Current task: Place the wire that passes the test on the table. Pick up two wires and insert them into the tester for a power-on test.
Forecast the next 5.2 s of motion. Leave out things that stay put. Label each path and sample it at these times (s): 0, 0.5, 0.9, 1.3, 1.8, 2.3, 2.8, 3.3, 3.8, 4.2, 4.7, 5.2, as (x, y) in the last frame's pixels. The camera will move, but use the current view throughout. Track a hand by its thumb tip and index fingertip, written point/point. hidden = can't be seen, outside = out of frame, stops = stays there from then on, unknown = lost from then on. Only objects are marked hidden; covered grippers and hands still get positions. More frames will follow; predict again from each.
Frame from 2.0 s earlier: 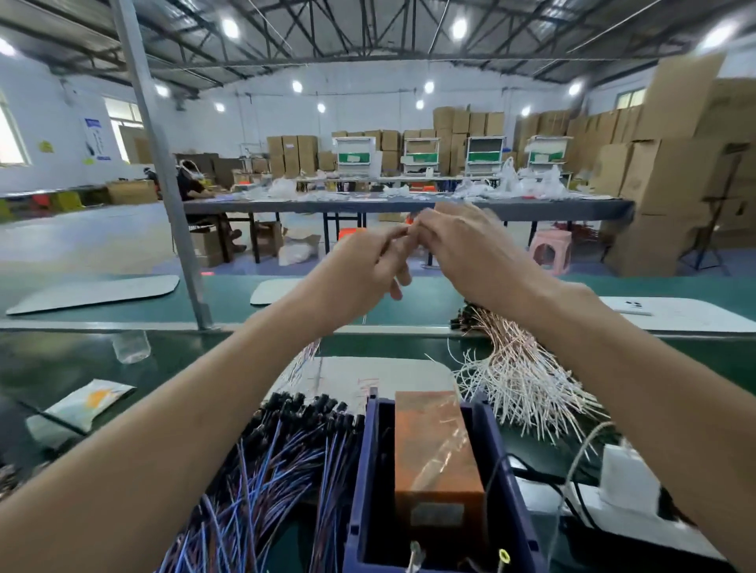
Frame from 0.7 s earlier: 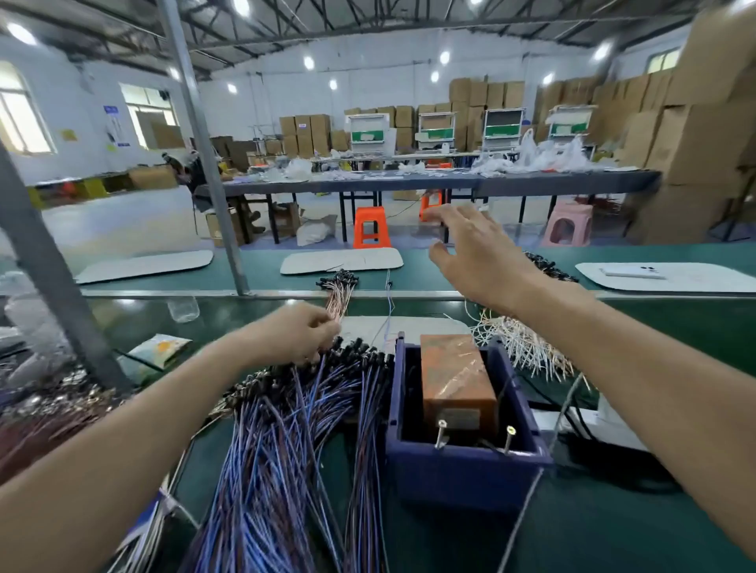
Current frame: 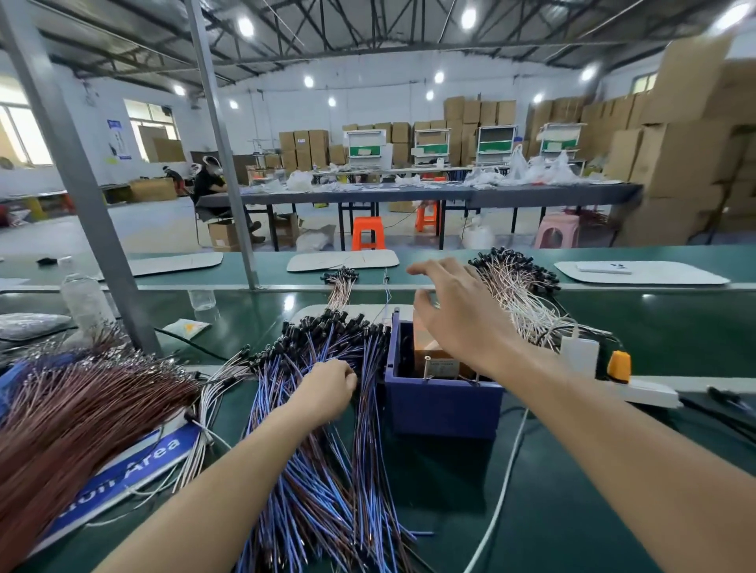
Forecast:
blue and brown wire pair with black lamp socket: hidden hidden (301, 301) (468, 270) (568, 522) (512, 523) (450, 469) (428, 531) (429, 535) (429, 530) stops
left hand: (350, 372)/(346, 389) (323, 352)/(303, 356) (297, 275)/(302, 290) (488, 309)/(480, 301) (467, 360)/(491, 371) (451, 372)/(460, 381) (389, 313)/(395, 321) (394, 374)/(399, 372) (400, 376)/(406, 372) stops
right hand: (420, 288)/(410, 266) (412, 290)/(400, 274) (416, 297)/(401, 287) (460, 218)/(420, 248) (499, 370)/(481, 377) (468, 387)/(455, 386) (494, 330)/(487, 324) (517, 396)/(506, 389) (508, 400)/(499, 394) stops

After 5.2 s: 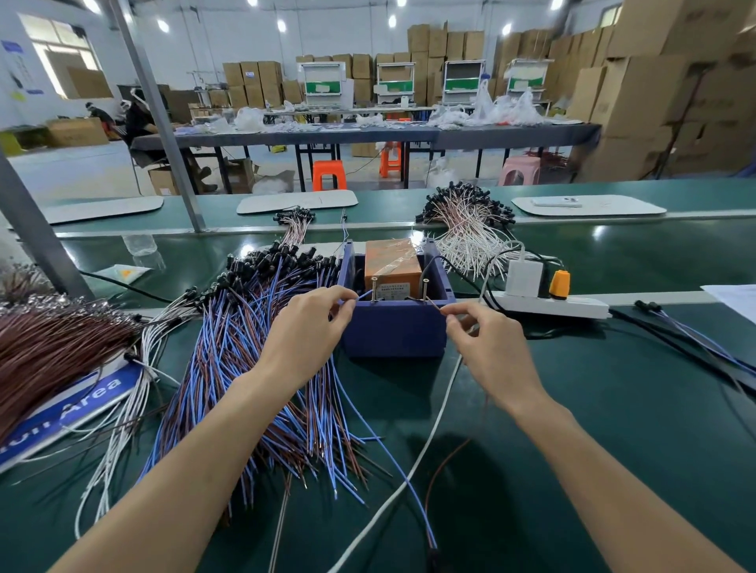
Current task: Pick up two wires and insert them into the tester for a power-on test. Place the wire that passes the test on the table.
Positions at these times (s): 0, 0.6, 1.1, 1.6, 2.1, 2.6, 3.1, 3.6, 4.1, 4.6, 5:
blue and brown wire pair with black lamp socket: (369, 430) (436, 352) (536, 218) (708, 248) outside (751, 326) hidden hidden hidden hidden hidden
blue and brown wire pair with black lamp socket: hidden hidden hidden hidden hidden hidden hidden hidden (191, 326) (505, 172) (472, 319)
left hand: (349, 298)/(356, 295) (415, 197)/(416, 205) (549, 152)/(509, 123) (597, 251)/(585, 280) (674, 273)/(697, 273) (602, 222)/(623, 200) (238, 248)/(237, 260) (207, 305)/(197, 322) (178, 282)/(185, 290) (469, 180)/(469, 167) (516, 411)/(522, 393)
right hand: (450, 315)/(441, 311) (458, 236)/(451, 230) (549, 137)/(529, 121) outside outside (632, 268)/(626, 252) (379, 216)/(365, 202) (327, 237)/(313, 224) (335, 246)/(319, 232) (390, 182)/(348, 202) (461, 237)/(435, 233)

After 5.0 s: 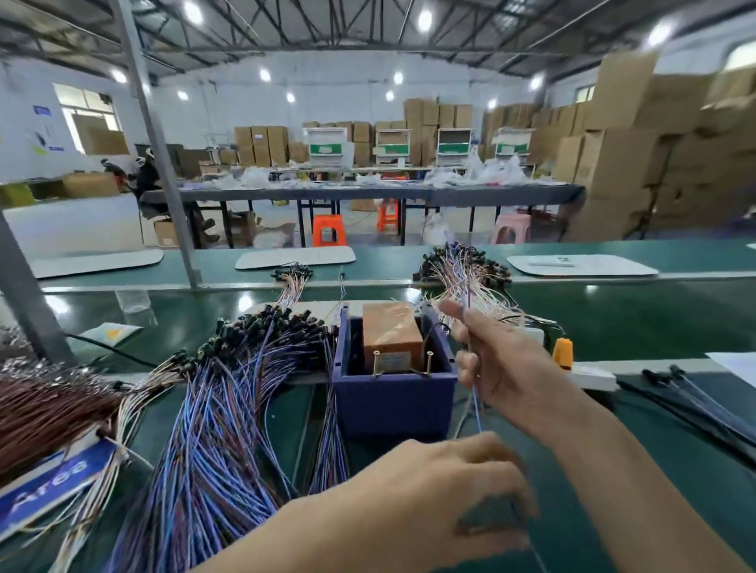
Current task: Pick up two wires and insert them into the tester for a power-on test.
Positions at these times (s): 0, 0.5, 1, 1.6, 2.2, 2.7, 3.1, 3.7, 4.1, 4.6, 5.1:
blue and brown wire pair with black lamp socket: (476, 408) (435, 462) (413, 444) (371, 500) (359, 525) (360, 530) (356, 531) (357, 530) (359, 531) (359, 531) (371, 523)
left hand: (532, 527)/(538, 502) (404, 346)/(416, 352) (393, 340)/(403, 341) (320, 365)/(321, 348) (330, 397)/(330, 378) (338, 406)/(336, 402) (340, 407)/(339, 401) (345, 409)/(343, 402) (345, 409)/(345, 402) (345, 409)/(345, 402) (327, 380)/(330, 383)
right hand: (461, 314)/(434, 308) (412, 403)/(390, 405) (410, 365)/(393, 360) (502, 367)/(488, 369) (489, 409)/(475, 406) (482, 410)/(471, 408) (480, 410)/(470, 408) (476, 412)/(466, 409) (477, 411)/(467, 407) (476, 410)/(466, 406) (509, 395)/(495, 386)

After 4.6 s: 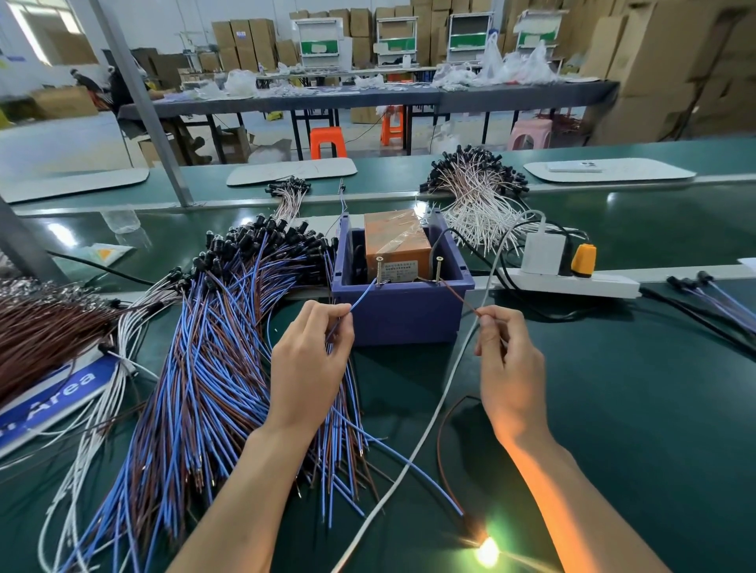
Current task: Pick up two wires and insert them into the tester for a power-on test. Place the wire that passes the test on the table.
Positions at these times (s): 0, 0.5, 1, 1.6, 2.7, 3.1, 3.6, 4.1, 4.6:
blue and brown wire pair with black lamp socket: (364, 432) (376, 425) (491, 301) (604, 263) outside outside outside hidden hidden
left hand: (347, 319)/(347, 312) (325, 289)/(328, 291) (462, 136)/(461, 151) (478, 285)/(507, 309) outside (700, 301)/(741, 272) (655, 202)/(683, 164) (231, 315)/(243, 309) (208, 261)/(206, 302)
right hand: (488, 317)/(477, 314) (526, 300)/(511, 291) (488, 164)/(455, 161) (640, 206)/(633, 187) outside outside (558, 291)/(547, 278) (328, 357)/(306, 365) (348, 361)/(318, 363)

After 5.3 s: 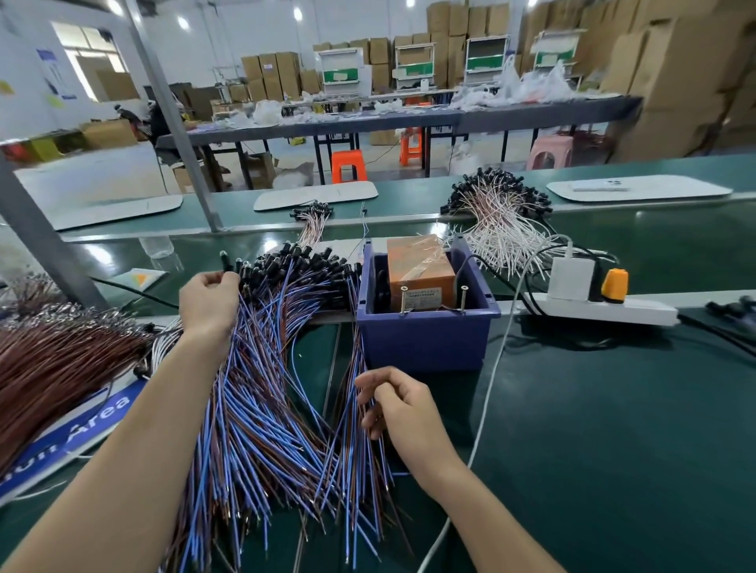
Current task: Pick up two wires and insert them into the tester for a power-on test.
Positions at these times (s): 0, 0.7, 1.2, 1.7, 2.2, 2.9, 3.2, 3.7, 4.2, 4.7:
blue and brown wire pair with black lamp socket: (240, 325) (383, 369) (570, 426) (499, 495) (489, 487) (406, 452) (394, 454) (369, 412) (364, 405) (366, 411)

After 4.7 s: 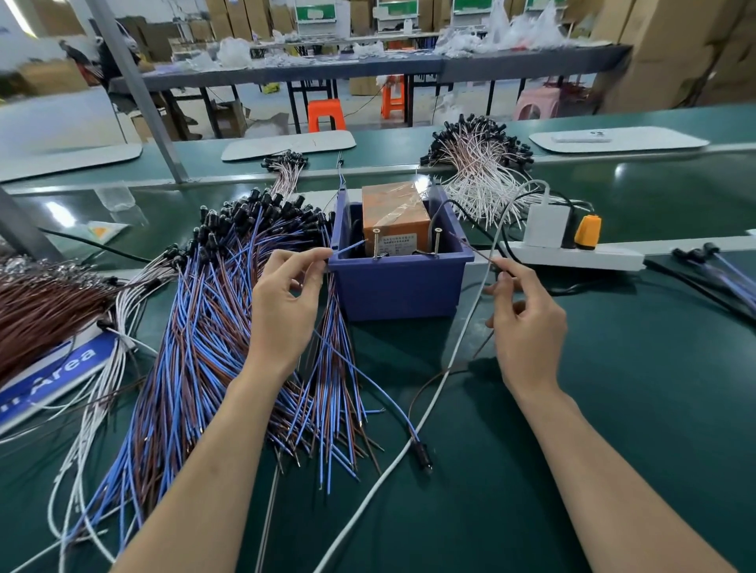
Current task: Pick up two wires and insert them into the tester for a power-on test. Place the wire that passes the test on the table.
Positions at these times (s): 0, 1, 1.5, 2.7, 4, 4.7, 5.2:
blue and brown wire pair with black lamp socket: (339, 354) (339, 356) (339, 355) (352, 337) outside outside outside
left hand: (321, 263)/(333, 248) (328, 262)/(338, 248) (331, 262)/(342, 249) (302, 235)/(308, 233) (662, 230)/(642, 232) (727, 251)/(744, 228) (479, 132)/(510, 102)
right hand: (506, 275)/(499, 258) (503, 280)/(495, 260) (496, 283)/(492, 262) (533, 252)/(529, 243) outside outside (579, 226)/(584, 197)

